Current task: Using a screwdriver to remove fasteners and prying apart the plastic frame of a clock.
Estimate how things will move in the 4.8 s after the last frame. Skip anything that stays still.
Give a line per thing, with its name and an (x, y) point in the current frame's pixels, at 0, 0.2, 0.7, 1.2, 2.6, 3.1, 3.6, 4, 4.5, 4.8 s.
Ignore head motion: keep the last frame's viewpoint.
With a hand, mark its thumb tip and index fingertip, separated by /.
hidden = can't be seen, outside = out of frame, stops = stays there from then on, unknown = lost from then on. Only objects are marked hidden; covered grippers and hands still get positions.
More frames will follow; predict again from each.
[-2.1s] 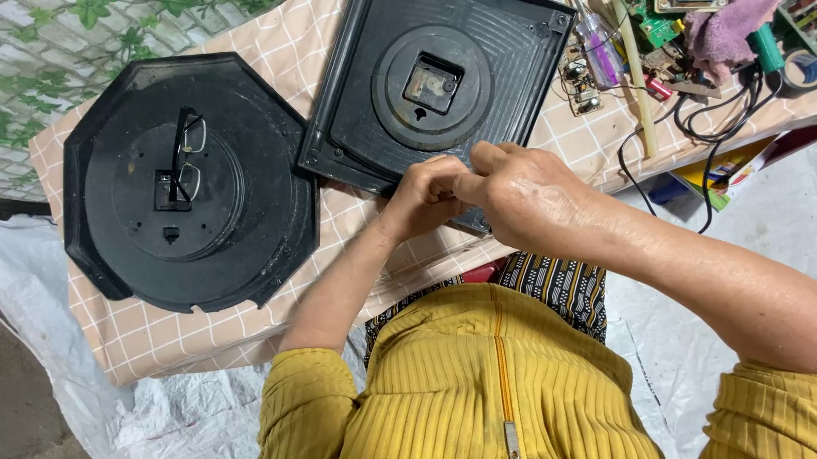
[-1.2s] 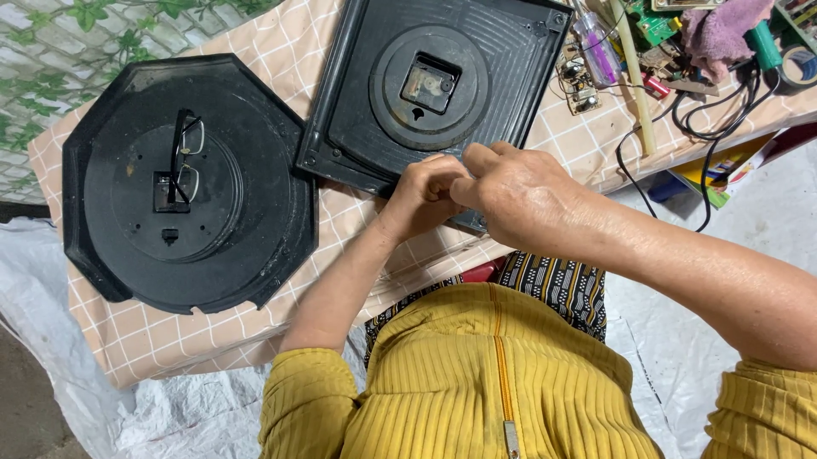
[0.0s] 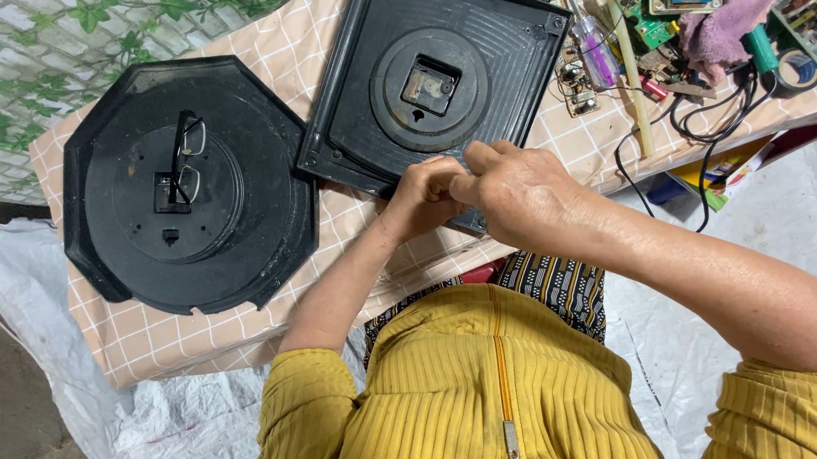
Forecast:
red and yellow screwdriver: hidden (451, 194) (452, 192) (515, 186) (568, 115) (548, 116) stops
right hand: (473, 200)/(471, 193) (462, 199)/(475, 180) (474, 195)/(483, 193) (531, 189)/(527, 179) (575, 122)/(587, 119) (550, 127)/(567, 119) (553, 118)/(574, 109) stops

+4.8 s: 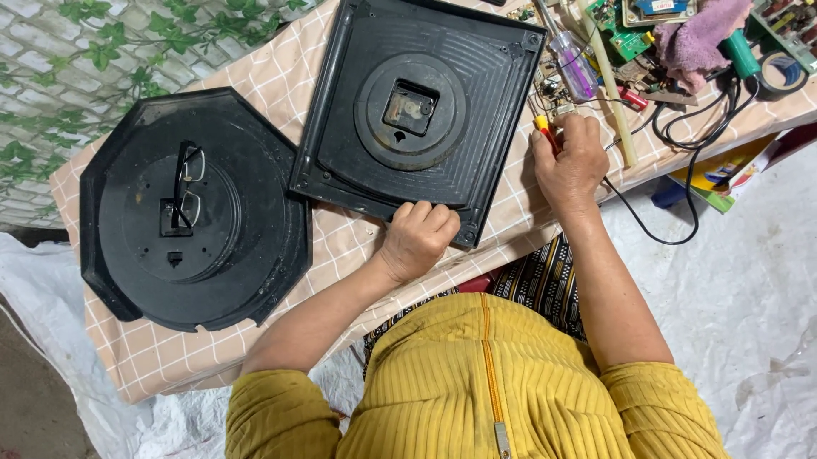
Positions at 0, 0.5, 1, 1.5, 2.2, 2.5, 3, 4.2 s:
beige checkered tablecloth: (359, 249) (359, 249) (359, 249) (359, 249) (335, 242) stops
left hand: (447, 219)/(452, 219) (446, 218)/(450, 214) (438, 212)/(439, 208) (381, 237)/(387, 226) (388, 214)/(385, 218) (389, 208)/(387, 212) (394, 214)/(386, 213) (389, 194)/(396, 173)
right hand: (539, 134)/(557, 123) (538, 133)/(557, 124) (540, 136)/(559, 127) (618, 162)/(625, 181) (587, 209)/(592, 196) (594, 184)/(602, 175) (642, 238)/(634, 203) (635, 203)/(625, 194)

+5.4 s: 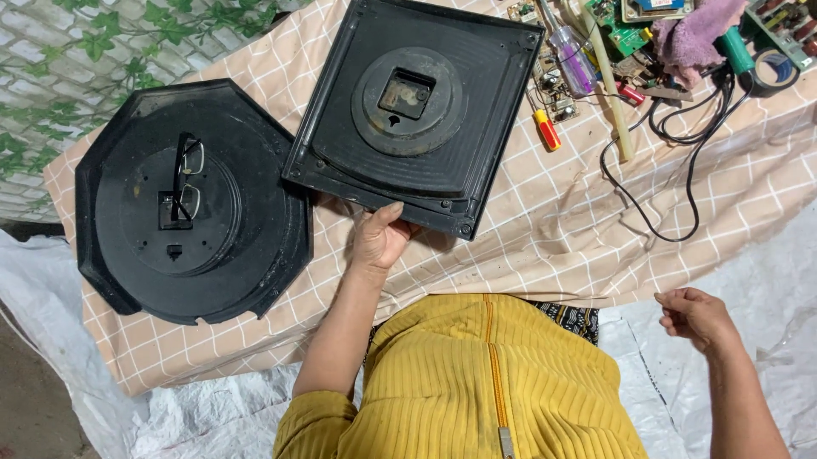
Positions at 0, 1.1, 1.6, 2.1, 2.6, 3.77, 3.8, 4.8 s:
square black plastic clock: (408, 102) (405, 97) (365, 113) (386, 106) (391, 107) (397, 102) (398, 102) (401, 82)
red and yellow screwdriver: (541, 119) (541, 119) (541, 119) (541, 119) (541, 119) (587, 176) (584, 177) (544, 144)
left hand: (402, 207)/(392, 171) (412, 209)/(399, 183) (419, 245)/(410, 226) (433, 223)/(421, 206) (444, 230)/(427, 205) (446, 219)/(443, 209) (447, 217)/(446, 209) (468, 202)/(460, 186)
right hand: (656, 297)/(666, 298) (516, 214)/(528, 174) (496, 191)/(511, 152) (495, 184)/(501, 151) (540, 153)/(557, 135) (603, 177)/(615, 163) (596, 181)/(607, 166) (559, 147)/(573, 130)

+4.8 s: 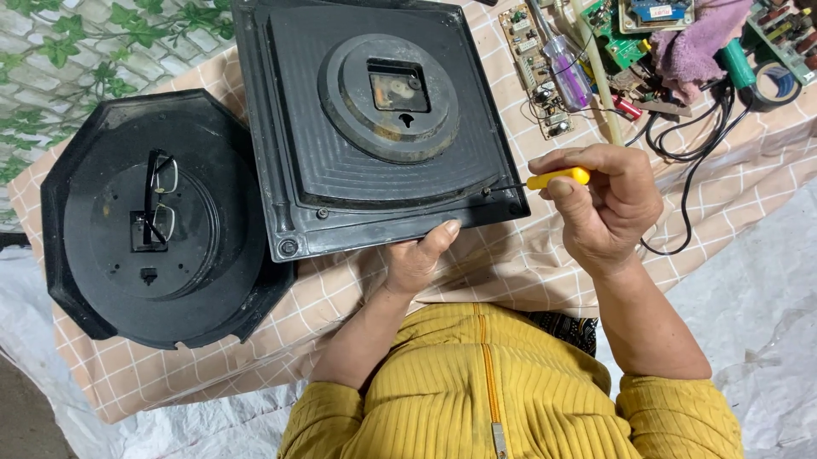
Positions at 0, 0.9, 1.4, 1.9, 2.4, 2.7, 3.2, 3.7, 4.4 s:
square black plastic clock: (386, 102) (386, 102) (382, 128) (387, 132) stops
red and yellow screwdriver: (541, 181) (533, 183) (507, 184) (512, 175) (504, 180) (503, 179) (488, 185) (484, 191) (494, 184)
left hand: (459, 225)/(451, 209) (459, 226)/(446, 202) (439, 235)/(429, 222) (443, 217)/(461, 217) (436, 219)/(471, 226) (454, 233)/(479, 243) (487, 195)/(491, 163) (500, 188)/(503, 180) (509, 192)/(507, 176)
right hand: (558, 182)/(572, 162) (542, 179)/(558, 157) (506, 182)/(518, 167) (497, 173)/(507, 163) (486, 179)/(498, 169) (486, 178)/(495, 171) (487, 177)/(487, 176) (490, 184)/(490, 184) (503, 184)/(508, 182)

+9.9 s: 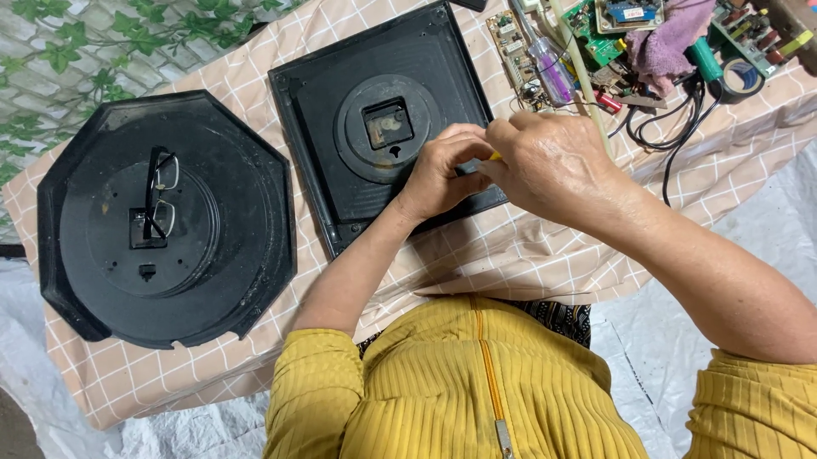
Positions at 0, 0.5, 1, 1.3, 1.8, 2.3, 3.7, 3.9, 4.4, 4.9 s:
left hand: (500, 174)/(496, 164) (499, 179)/(503, 161) (505, 175)/(502, 164) (505, 175)/(504, 163) (506, 177)/(501, 165) (507, 176)/(503, 163) (504, 176)/(499, 166) (502, 180)/(497, 170) (478, 192)/(485, 173) (480, 187)/(486, 175)
right hand: (493, 164)/(504, 150) (489, 168)/(500, 148) (491, 170)/(497, 156) (497, 162)/(496, 159) (496, 164)/(495, 160) (497, 167)/(495, 161) (493, 178)/(490, 157) (498, 166)/(511, 156) (508, 161)/(511, 166) (509, 163)/(510, 166)

